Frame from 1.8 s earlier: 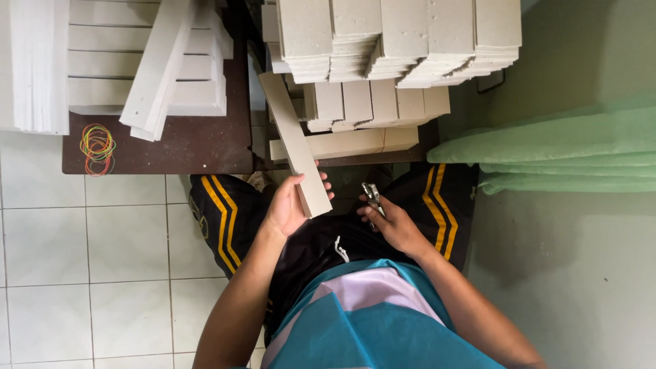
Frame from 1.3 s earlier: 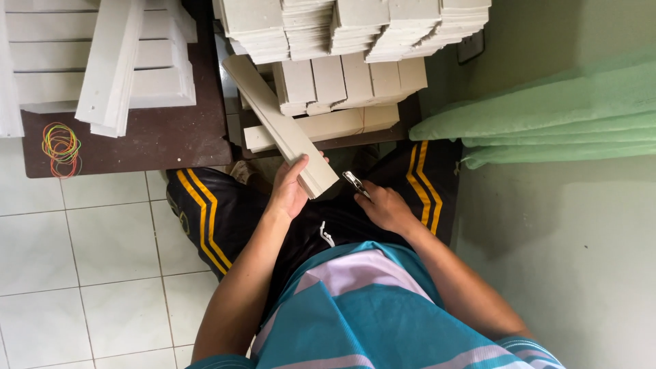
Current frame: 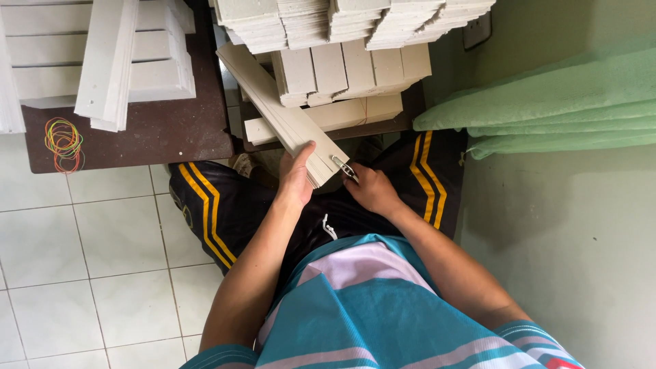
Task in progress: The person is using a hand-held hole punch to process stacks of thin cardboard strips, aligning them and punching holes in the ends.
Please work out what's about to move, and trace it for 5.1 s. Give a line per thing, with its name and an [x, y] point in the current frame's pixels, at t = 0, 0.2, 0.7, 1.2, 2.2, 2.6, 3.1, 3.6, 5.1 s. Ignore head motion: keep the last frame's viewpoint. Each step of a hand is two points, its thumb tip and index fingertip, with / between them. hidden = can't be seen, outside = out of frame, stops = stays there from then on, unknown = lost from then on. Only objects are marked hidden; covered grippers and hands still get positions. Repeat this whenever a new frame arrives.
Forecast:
right hand: [343, 183]/[347, 176] [347, 179]/[354, 173] [351, 182]/[357, 179] [343, 183]/[349, 189] [348, 180]/[353, 183] [347, 182]/[355, 190] [335, 190]/[341, 186] [348, 178]/[353, 169] [332, 193]/[331, 190]

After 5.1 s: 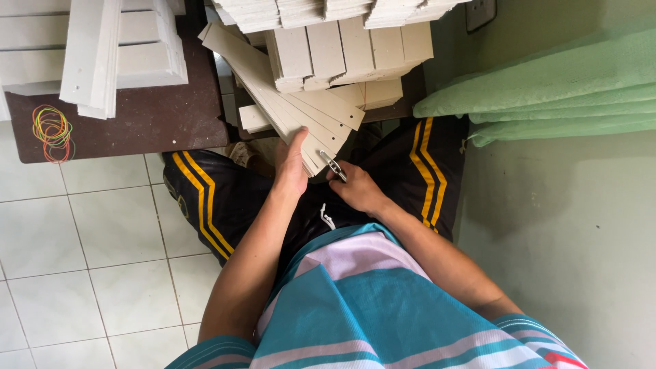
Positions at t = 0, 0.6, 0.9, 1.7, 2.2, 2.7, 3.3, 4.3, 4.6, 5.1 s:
left hand: [309, 127]/[301, 127] [312, 133]/[301, 132] [296, 123]/[301, 118] [300, 133]/[295, 129] [306, 135]/[296, 129] [307, 131]/[295, 132] stops
right hand: [330, 183]/[329, 179] [344, 173]/[344, 165] [345, 175]/[351, 179] [335, 176]/[339, 181] [341, 174]/[343, 168] [338, 178]/[343, 177] [325, 181]/[327, 179] [338, 176]/[345, 179] [336, 178]/[344, 186] [326, 180]/[334, 180]

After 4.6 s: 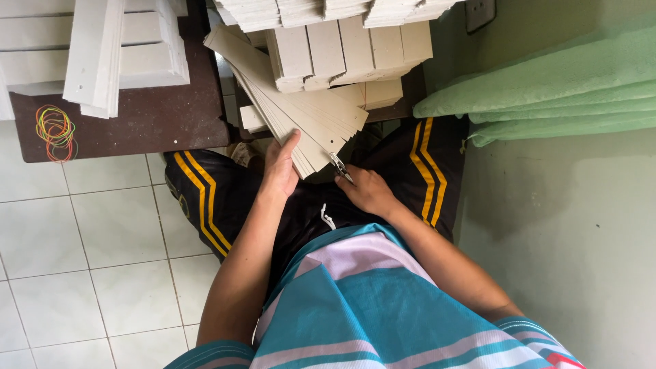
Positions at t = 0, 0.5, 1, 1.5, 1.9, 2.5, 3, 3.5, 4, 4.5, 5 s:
right hand: [336, 178]/[344, 185] [327, 180]/[334, 180] [337, 173]/[340, 168] [337, 174]/[345, 178] [328, 178]/[331, 184] [335, 172]/[342, 170] [338, 174]/[345, 178] [330, 177]/[335, 186] [329, 177]/[327, 176] [336, 173]/[337, 168] [324, 181]/[329, 189]

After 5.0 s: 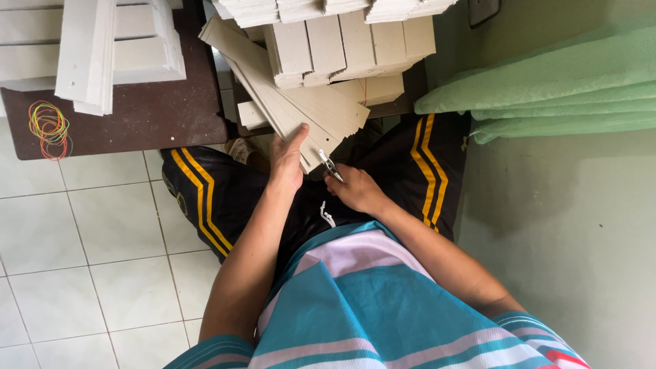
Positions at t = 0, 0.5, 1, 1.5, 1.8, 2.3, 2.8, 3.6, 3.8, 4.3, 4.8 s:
left hand: [309, 126]/[297, 126] [307, 123]/[298, 120] [308, 127]/[297, 125] [296, 127]/[296, 122] [296, 127]/[293, 124] [300, 127]/[295, 125] [302, 130]/[294, 127] [306, 127]/[296, 128] stops
right hand: [324, 179]/[329, 187] [322, 176]/[322, 173] [334, 175]/[333, 171] [335, 174]/[345, 181] [333, 177]/[341, 185] [322, 178]/[327, 176] [340, 167]/[346, 162] [324, 179]/[326, 181] [324, 178]/[323, 173] [335, 169]/[339, 166] [328, 180]/[333, 186]

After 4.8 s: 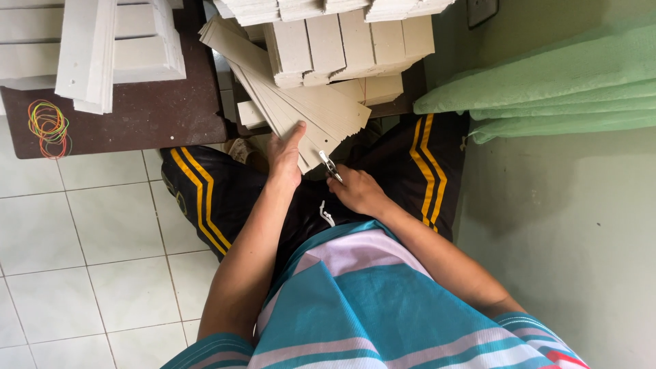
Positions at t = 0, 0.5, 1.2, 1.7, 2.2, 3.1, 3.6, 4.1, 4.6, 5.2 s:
left hand: [306, 124]/[296, 126] [304, 122]/[299, 121] [295, 118]/[292, 119] [293, 127]/[291, 123] [294, 125]/[292, 128] [305, 128]/[300, 124] [304, 130]/[294, 130] [305, 128]/[294, 129] [306, 127]/[299, 123] [296, 122]/[295, 119]
right hand: [328, 179]/[333, 186] [323, 179]/[321, 176] [338, 175]/[336, 171] [334, 172]/[343, 179] [341, 182]/[352, 191] [327, 176]/[328, 174] [337, 174]/[338, 173] [323, 179]/[325, 185] [327, 176]/[326, 171] [336, 172]/[338, 176]

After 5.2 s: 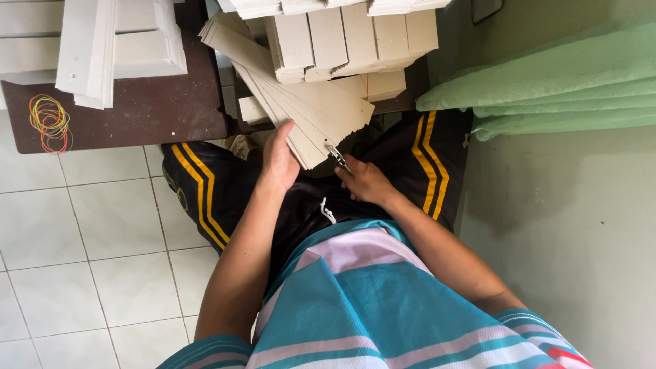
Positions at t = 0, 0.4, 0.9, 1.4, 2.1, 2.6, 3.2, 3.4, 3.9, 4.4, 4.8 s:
right hand: [337, 169]/[339, 173] [335, 174]/[340, 179] [324, 175]/[330, 179] [332, 171]/[337, 167] [335, 171]/[342, 174] [334, 175]/[346, 185] [328, 176]/[326, 174] [331, 173]/[330, 171] [335, 171]/[336, 170] [329, 177]/[335, 183] [320, 178]/[323, 177]

